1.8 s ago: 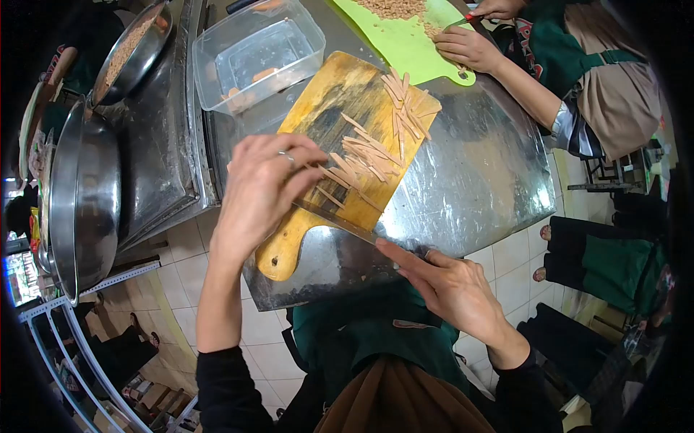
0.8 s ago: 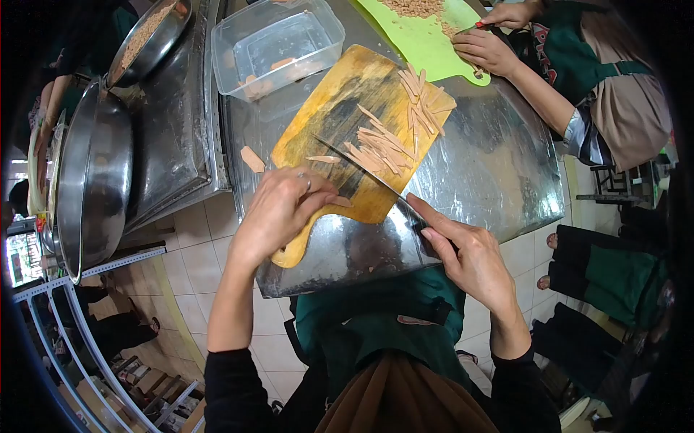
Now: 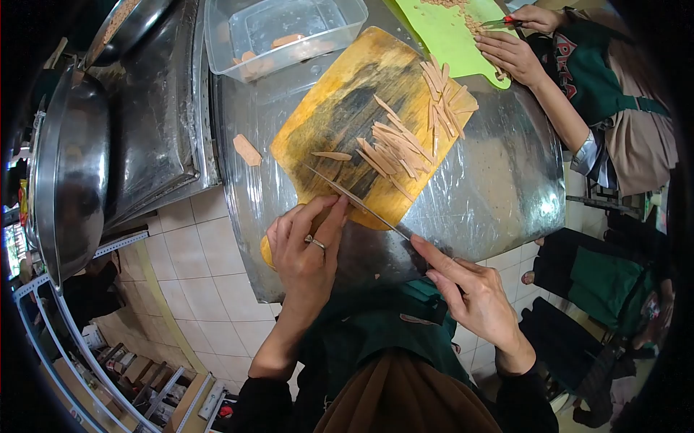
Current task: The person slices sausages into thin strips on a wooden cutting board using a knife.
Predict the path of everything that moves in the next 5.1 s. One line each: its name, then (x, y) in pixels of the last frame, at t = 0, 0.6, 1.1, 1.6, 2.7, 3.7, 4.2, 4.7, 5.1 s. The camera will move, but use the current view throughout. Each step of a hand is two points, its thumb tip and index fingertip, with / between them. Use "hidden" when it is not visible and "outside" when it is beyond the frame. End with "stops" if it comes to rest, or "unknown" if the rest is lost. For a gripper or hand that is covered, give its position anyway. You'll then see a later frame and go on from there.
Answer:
large kitchen knife: (382, 221) (372, 218) (375, 182) (399, 246) (402, 197) (374, 216) (377, 224) (351, 212) (374, 176)
narrow sausage slice: hidden hidden hidden (375, 149) (343, 203) (342, 197) (340, 202) (339, 206) (346, 194)
left hand: (338, 223)/(342, 199) (338, 224)/(340, 201) (327, 204)/(326, 183) (367, 158)/(371, 142) (328, 203)/(326, 193) (328, 223)/(334, 199) (325, 227)/(333, 204) (325, 228)/(333, 205) (332, 201)/(336, 180)
right hand: (433, 275)/(418, 235) (424, 273)/(406, 231) (433, 247)/(413, 204) (443, 295)/(434, 259) (448, 250)/(428, 212) (434, 269)/(415, 235) (433, 275)/(411, 234) (421, 259)/(384, 210) (435, 235)/(417, 188)

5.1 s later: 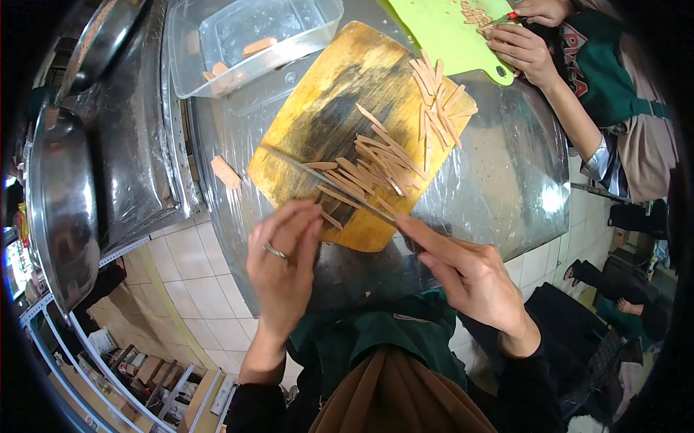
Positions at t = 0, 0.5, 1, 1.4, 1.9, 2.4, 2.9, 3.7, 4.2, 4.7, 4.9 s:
large kitchen knife: (358, 200) (441, 213) (383, 261) (384, 190) (457, 144) (406, 179) (456, 173) (402, 214) (392, 204) (390, 227) (390, 231)
tapered sausage strip: (319, 166) (339, 166) (338, 152) (292, 176) (362, 121) (349, 119) (337, 116) stops
wide flat sausage slice: (226, 172) (226, 172) (226, 172) (226, 172) (226, 172) (231, 177) (241, 189) (350, 193) (354, 193) stops
left hand: (316, 226)/(317, 207) (341, 174)/(336, 158) (318, 165)/(309, 154) (271, 197)/(264, 181) (361, 138)/(362, 122) (222, 190)/(229, 168) (256, 202)/(246, 191) (336, 226)/(337, 204) (358, 237)/(354, 209) (348, 226)/(353, 204) (348, 229)/(353, 205)
right hand: (425, 260)/(404, 214) (474, 276)/(471, 241) (436, 305)/(419, 273) (425, 242)/(415, 200) (491, 211)/(483, 160) (447, 231)/(433, 190) (485, 234)/(480, 189) (442, 281)/(436, 241) (440, 270)/(430, 227) (440, 294)/(426, 249) (443, 302)/(424, 252)

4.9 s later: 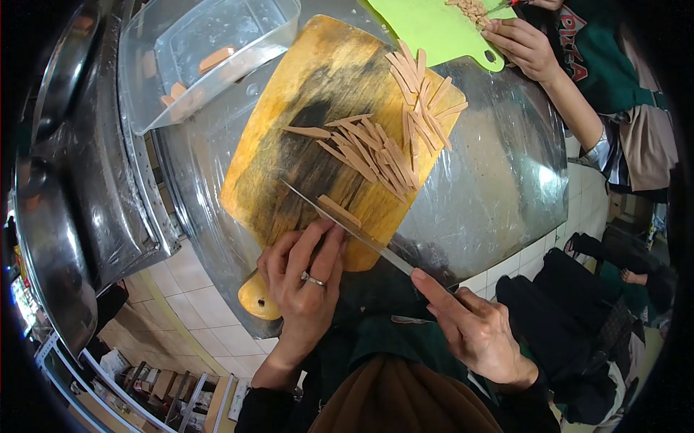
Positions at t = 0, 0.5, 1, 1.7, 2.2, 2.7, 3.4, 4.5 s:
large kitchen knife: (380, 249) (329, 202) (366, 236) (368, 245) (342, 198) (354, 233) (332, 182) (404, 129)
long curved sausage slice: (216, 58) (216, 58) (216, 58) (216, 58) (216, 58) (216, 58) (216, 58) (231, 58)
short sausage slice: hidden hidden hidden hidden hidden hidden (169, 99) (226, 56)
left hand: (335, 249)/(336, 227) (338, 247)/(338, 223) (334, 245)/(334, 224) (337, 246)/(334, 227) (335, 245)/(333, 227) (329, 248)/(332, 229) (327, 247)/(332, 232) (237, 58)/(214, 56)
right hand: (440, 316)/(417, 272) (401, 267)/(370, 213) (424, 299)/(407, 258) (426, 314)/(404, 266) (404, 265)/(381, 216) (412, 294)/(394, 251) (400, 248)/(375, 201) (457, 194)/(438, 142)

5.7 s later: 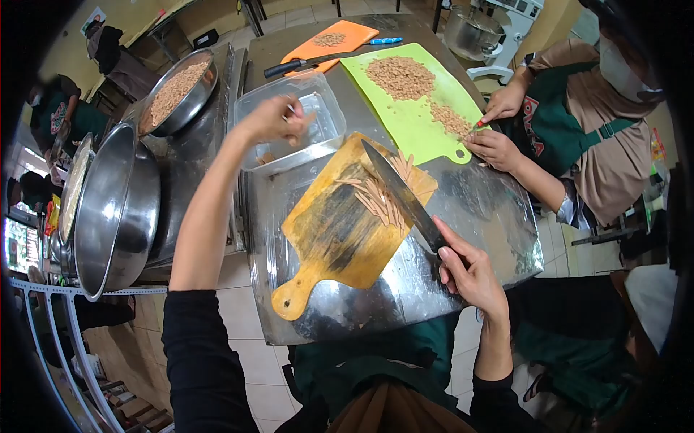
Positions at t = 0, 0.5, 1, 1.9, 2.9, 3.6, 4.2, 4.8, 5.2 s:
large kitchen knife: (419, 215) (434, 215) (440, 213) (441, 221) (432, 230) (409, 277) (397, 282) (394, 287) (382, 269)
long curved sausage slice: (293, 128) (335, 221) stops
short sausage slice: (291, 132) (320, 225) stops
flat sausage slice: (267, 158) (267, 158) (268, 154) (269, 148) (324, 202) (360, 248) stops
rectangular sausage slice: hidden hidden hidden (269, 151) (316, 194) (310, 210) stops
left hand: (305, 127)/(297, 120) (336, 222)/(330, 207) (267, 164)/(266, 147) (272, 160)/(271, 146) (327, 208)/(325, 191) (362, 281)/(355, 265) (353, 270)/(360, 254) stops
right hand: (440, 251)/(433, 219) (456, 256)/(451, 223) (460, 255)/(456, 223) (461, 266)/(458, 234) (453, 277)/(451, 245) (441, 312)/(432, 283) (432, 329)/(421, 293) (436, 339)/(418, 294) (423, 316)/(409, 276)

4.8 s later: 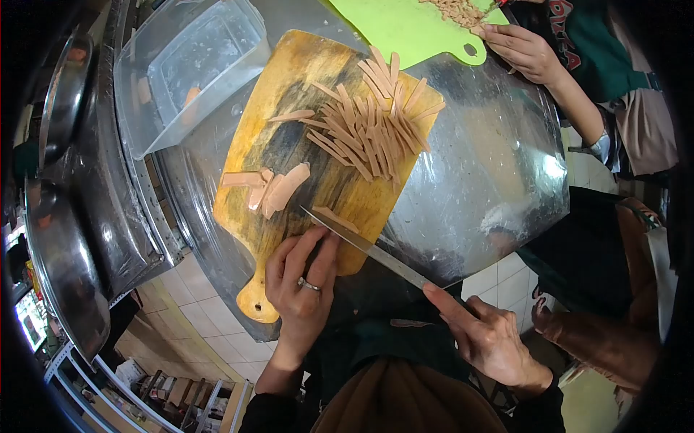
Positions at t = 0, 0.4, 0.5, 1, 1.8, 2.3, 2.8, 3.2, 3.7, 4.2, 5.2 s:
large kitchen knife: (393, 264) (372, 244) (377, 243) (380, 248) (386, 254) (376, 244) (396, 249) (387, 247) (393, 247) (391, 259) (373, 249)
long curved sausage slice: (286, 188) (286, 188) (286, 188) (286, 188) (290, 167) stops
left hand: (325, 254)/(333, 235) (325, 253)/(334, 230) (324, 253)/(333, 229) (327, 255)/(335, 235) (274, 199)/(259, 181) (325, 257)/(330, 230) (322, 256)/(331, 231) (322, 254)/(331, 232) (321, 256)/(331, 231) stops
right hand: (452, 326)/(429, 283) (436, 301)/(414, 261) (437, 299)/(418, 260) (446, 305)/(419, 268) (444, 304)/(423, 272) (450, 302)/(424, 264) (455, 301)/(435, 266) (444, 295)/(424, 267) (450, 299)/(431, 268) (450, 314)/(429, 276) (442, 300)/(414, 263)

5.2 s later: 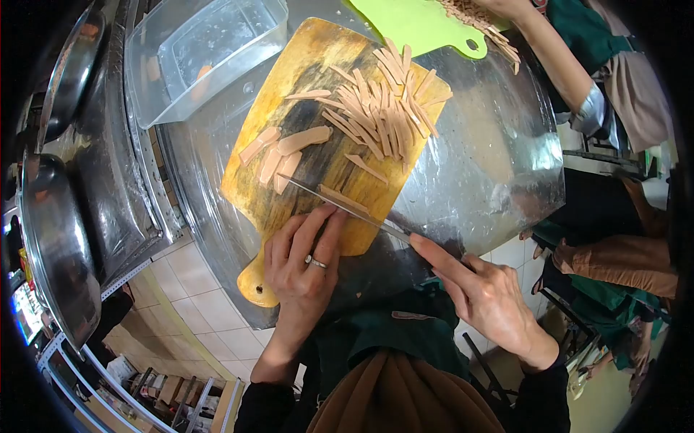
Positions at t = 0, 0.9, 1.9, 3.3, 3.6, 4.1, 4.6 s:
large kitchen knife: (380, 225) (397, 228) (398, 242) (400, 236) (416, 223) (419, 209) (421, 213)
long curved sausage slice: (304, 139) (304, 139) (304, 139) (304, 139) (304, 139) (305, 136) (325, 164)
left hand: (325, 237)/(340, 209) (328, 238)/(337, 212) (326, 238)/(334, 215) (325, 234)/(335, 211) (326, 233)/(332, 215) (288, 176)/(281, 146) (327, 183)/(317, 158)
right hand: (447, 280)/(422, 237) (450, 282)/(436, 245) (453, 294)/(436, 261) (459, 284)/(439, 246) (461, 282)/(448, 246) (461, 266)/(452, 228) (460, 263)/(452, 227)

